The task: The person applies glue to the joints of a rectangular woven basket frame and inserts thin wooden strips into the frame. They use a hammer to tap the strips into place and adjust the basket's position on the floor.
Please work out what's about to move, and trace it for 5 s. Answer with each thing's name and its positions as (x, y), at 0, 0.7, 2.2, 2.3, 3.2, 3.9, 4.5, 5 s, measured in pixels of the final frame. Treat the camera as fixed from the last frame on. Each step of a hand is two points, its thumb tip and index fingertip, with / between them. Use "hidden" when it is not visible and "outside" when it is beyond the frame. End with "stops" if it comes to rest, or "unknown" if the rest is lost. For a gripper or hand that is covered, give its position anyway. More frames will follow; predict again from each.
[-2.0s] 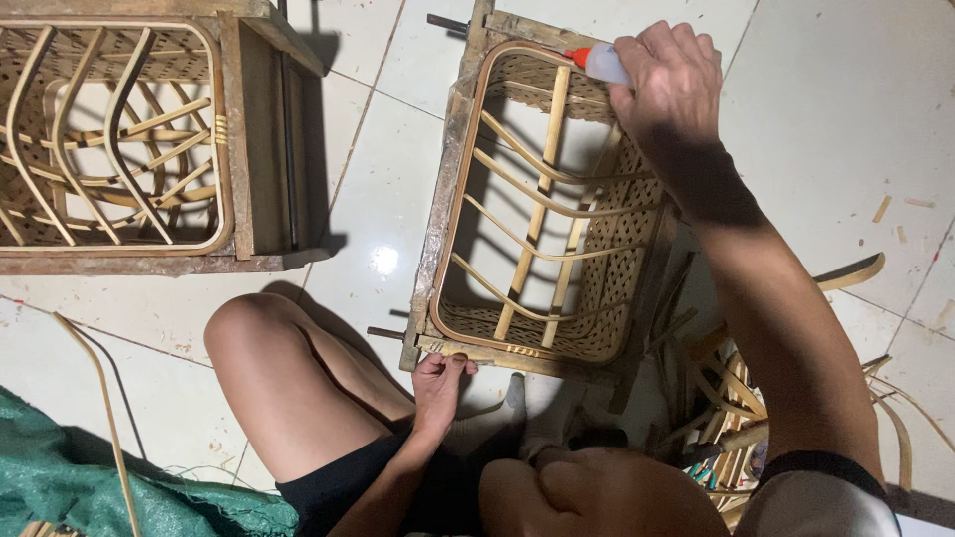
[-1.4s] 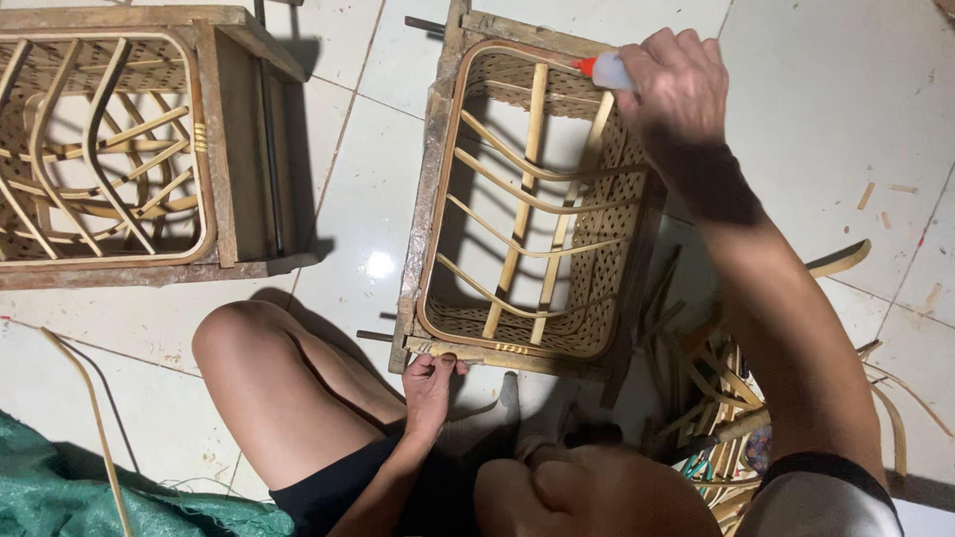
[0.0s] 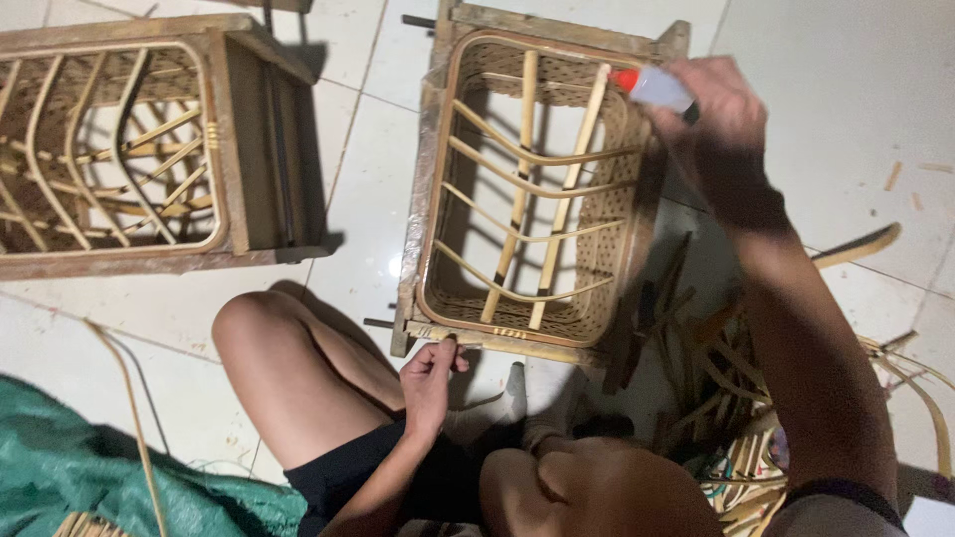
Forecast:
woven basket in rectangular wooden mold: (534, 191) (534, 182) (528, 189) (527, 185) (508, 179) (509, 190) (510, 196) (507, 203)
small glue bottle with red cap: (654, 88) (444, 172) (451, 47) (472, 69) (623, 228) (616, 288) (608, 322) (599, 371)
left hand: (447, 344)/(458, 355) (391, 292)/(389, 279) (392, 288)/(389, 275) (392, 288)/(388, 275) (383, 284)/(382, 274) (384, 289)/(383, 278) stops
right hand: (649, 104)/(660, 82) (461, 153)/(441, 147) (483, 37)/(446, 20) unknown

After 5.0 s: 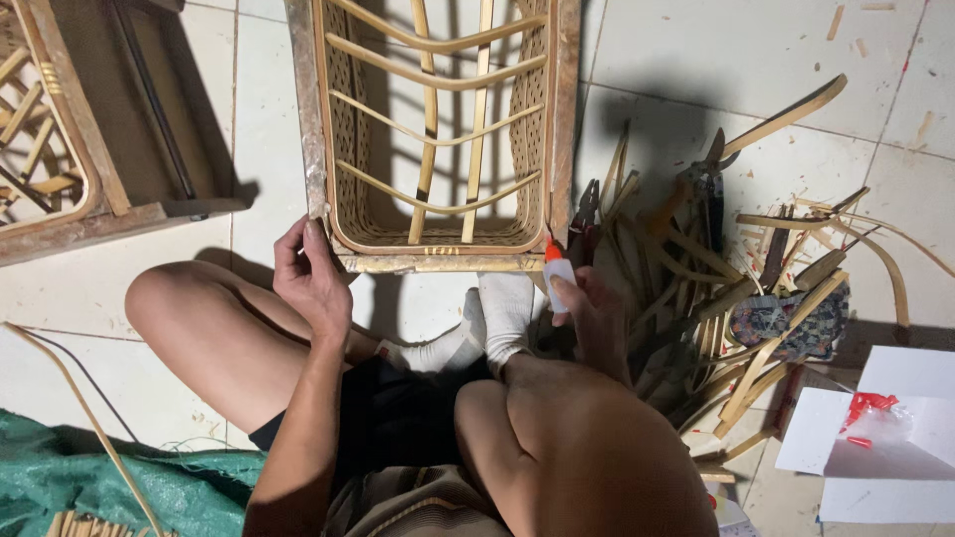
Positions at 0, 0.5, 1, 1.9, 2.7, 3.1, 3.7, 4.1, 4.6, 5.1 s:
woven basket in rectangular wooden mold: (436, 107) (436, 120) (440, 120) (450, 113) (447, 96) (442, 82) (441, 81) (447, 75) (451, 83) (446, 95)
small glue bottle with red cap: (560, 279) (550, 275) (541, 271) (487, 263) (565, 115) outside outside outside (494, 1) (665, 44)
left hand: (311, 230)/(310, 219) (308, 229)/(307, 218) (309, 228)/(307, 216) (306, 228)/(306, 214) (300, 231)/(302, 218) (296, 232)/(302, 217) (300, 229)/(303, 215) (299, 229)/(301, 214) (297, 234)/(302, 220) (236, 168)/(283, 168)
right hand: (559, 281)/(556, 289) (554, 294)/(561, 259) (550, 287)/(549, 260) (499, 278)/(494, 251) (550, 146)/(577, 104) outside outside outside (490, 16)/outside (642, 49)/(667, 47)

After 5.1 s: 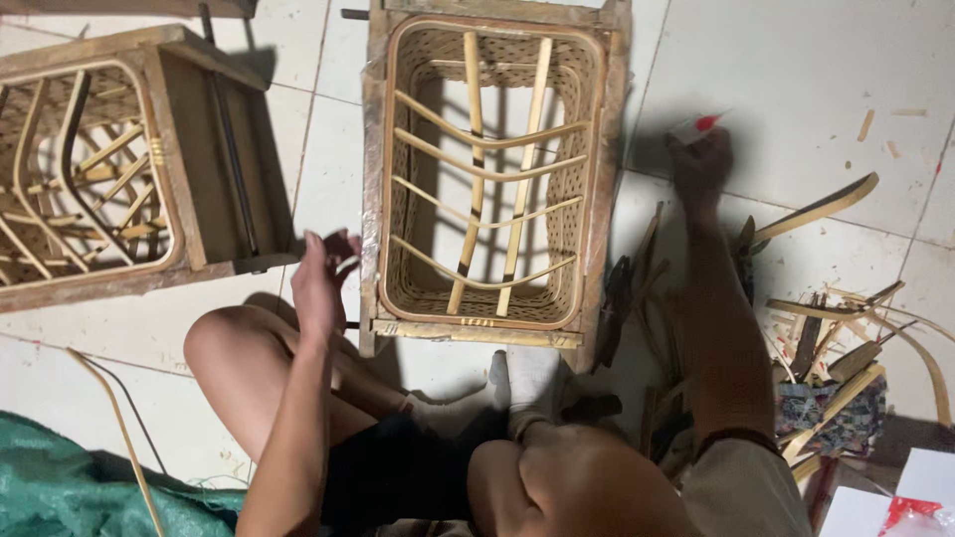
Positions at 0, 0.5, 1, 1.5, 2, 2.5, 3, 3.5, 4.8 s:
woven basket in rectangular wooden mold: (489, 176) (491, 167) (504, 181) (490, 116) (508, 168) (495, 178) (471, 183) (472, 160) (451, 165)
small glue bottle with red cap: (692, 131) (684, 131) (684, 131) (684, 131) (684, 131) (684, 131) (684, 131) (714, 118) (501, 164)
left hand: (308, 236)/(345, 234) (337, 83)/(368, 100) (385, 22)/(420, 55) outside (364, 263)/(354, 244) (414, 311)/(402, 295) (342, 301)/(299, 266) (364, 229)/(334, 190) (347, 168)/(344, 96)
right hand: (670, 135)/(693, 134) (677, 153)/(682, 149) (633, 107)/(614, 104) outside (631, 301)/(635, 302) (555, 346)/(558, 337) (658, 164)/(695, 146) (685, 115)/(701, 111) (504, 148)/(499, 151)

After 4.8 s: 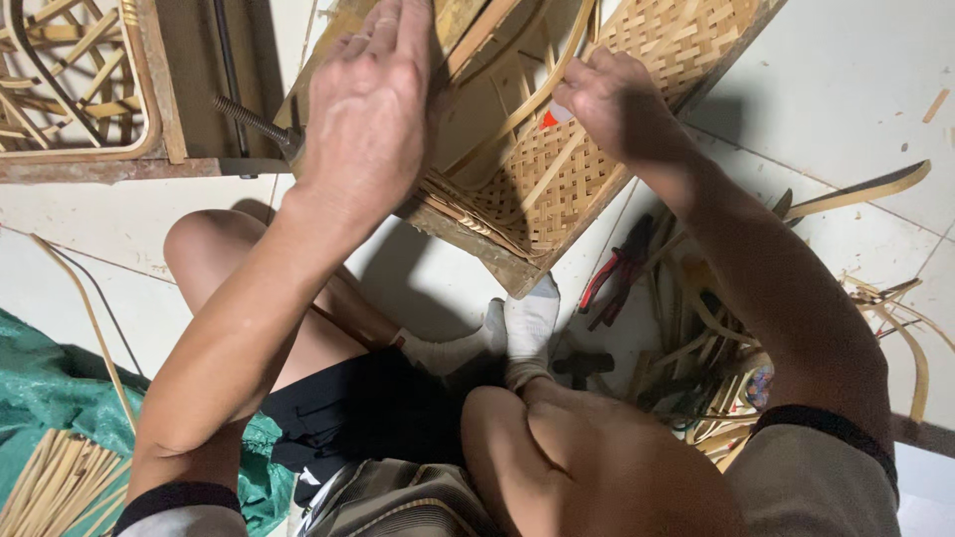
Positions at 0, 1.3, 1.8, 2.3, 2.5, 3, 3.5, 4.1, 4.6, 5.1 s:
woven basket in rectangular wooden mold: (530, 104) (523, 104) (535, 102) (535, 97) (535, 104) (529, 102) (546, 73) (550, 104) (562, 101) (493, 167)
small glue bottle with red cap: (560, 112) (599, 69) (625, 41) (614, 87) (572, 137) (553, 164) (804, 126) (791, 223) stops
left hand: (388, 84)/outside (396, 82)/outside (395, 90)/outside (403, 88)/outside (408, 94)/outside (385, 90)/outside (395, 124)/(365, 72) (473, 259)/(443, 190) (539, 292)/(500, 233) (571, 328)/(564, 271)
right hand: (568, 92)/(561, 95) (624, 66)/(605, 54) (638, 38)/(630, 37) (611, 66)/(606, 70) (566, 119)/(568, 117) (557, 143)/(557, 138) (744, 119)/(780, 123) (694, 252)/(700, 221) (576, 369)/(592, 343) (591, 398)/(600, 379)

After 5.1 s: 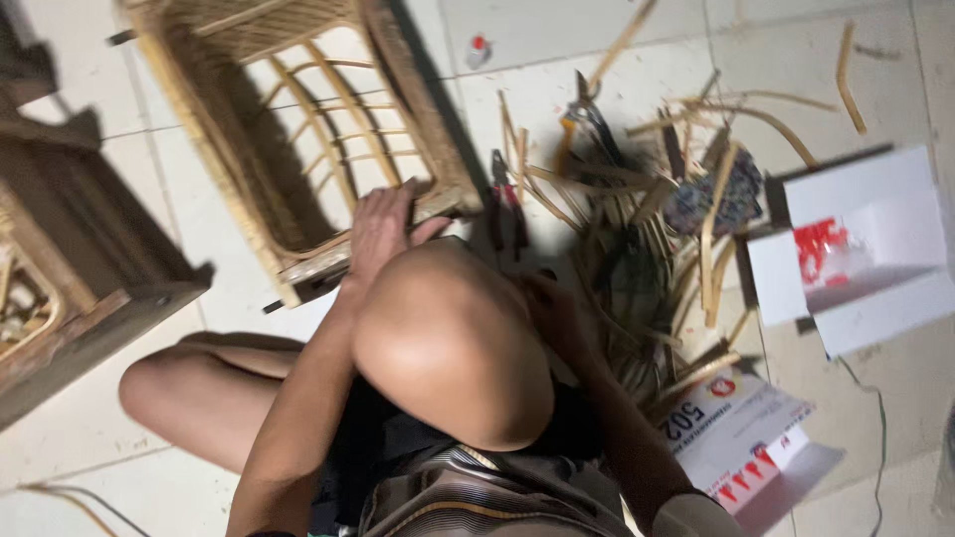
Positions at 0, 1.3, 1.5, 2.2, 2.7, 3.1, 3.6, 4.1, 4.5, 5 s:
woven basket in rectangular wooden mold: (306, 127) (341, 118) (339, 123) (331, 117) (327, 119) (324, 110) (318, 103) (309, 107) (277, 111) (263, 123)
knife with long wooden handle: hidden (717, 212) (571, 210) (549, 169) (558, 202) (552, 210) (538, 205) (531, 207) (426, 193) (400, 253)
left hand: (444, 222)/(412, 183) (449, 243)/(426, 217) (448, 238)/(425, 202) (447, 230)/(432, 191) (445, 230)/(429, 196) (439, 231)/(421, 190) (440, 226)/(421, 189) (438, 224)/(419, 185) (254, 237)/(245, 218) (278, 223)/(252, 203)
right hand: (528, 297)/(529, 281) (690, 222)/(687, 215) (580, 246)/(570, 223) (488, 208)/(491, 206) (522, 217)/(484, 192) (511, 205)/(515, 204) (484, 185)/(502, 202) (489, 197)/(501, 204) (379, 220)/(349, 184) (326, 278)/(336, 249)

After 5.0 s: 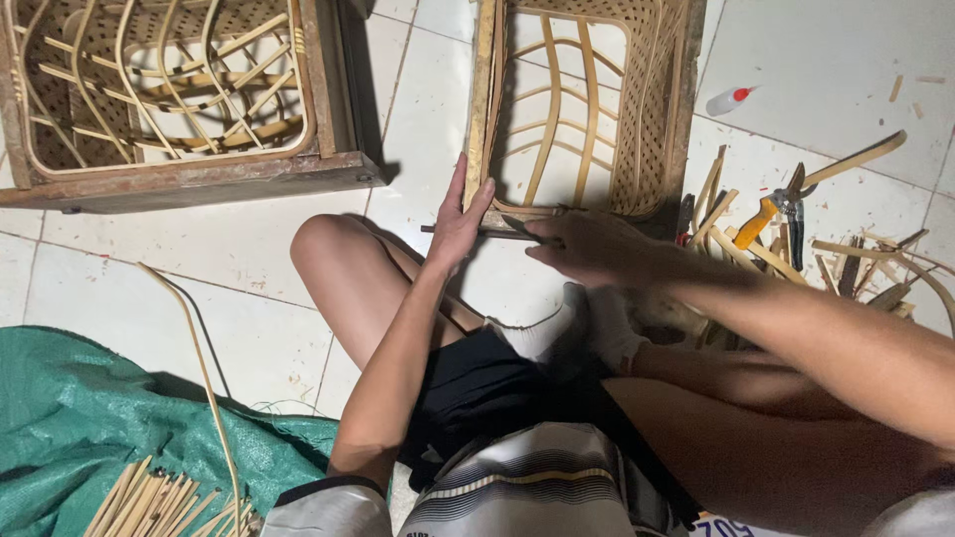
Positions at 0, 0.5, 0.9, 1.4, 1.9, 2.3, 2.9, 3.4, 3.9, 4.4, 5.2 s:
woven basket in rectangular wooden mold: (582, 101) (575, 107) (579, 113) (570, 104) (568, 83) (559, 87) (561, 61) outside outside outside outside
knife with long wooden handle: (589, 257) (593, 252) (564, 272) (620, 171) (532, 41) (457, 64) outside outside outside outside outside
left hand: (491, 184)/(462, 155) (500, 191)/(464, 153) (498, 190)/(462, 154) (510, 187)/(457, 146) (502, 169)/(456, 152) (489, 170)/(456, 154) (510, 81)/(439, 45) (490, 55)/(437, 22) (489, 48)/(441, 14) stops
right hand: (530, 253)/(532, 228) (523, 234)/(531, 235) (523, 261)/(523, 223) (586, 180)/(574, 169) (535, 99)/(541, 79) (463, 91)/(469, 86) outside outside outside outside outside

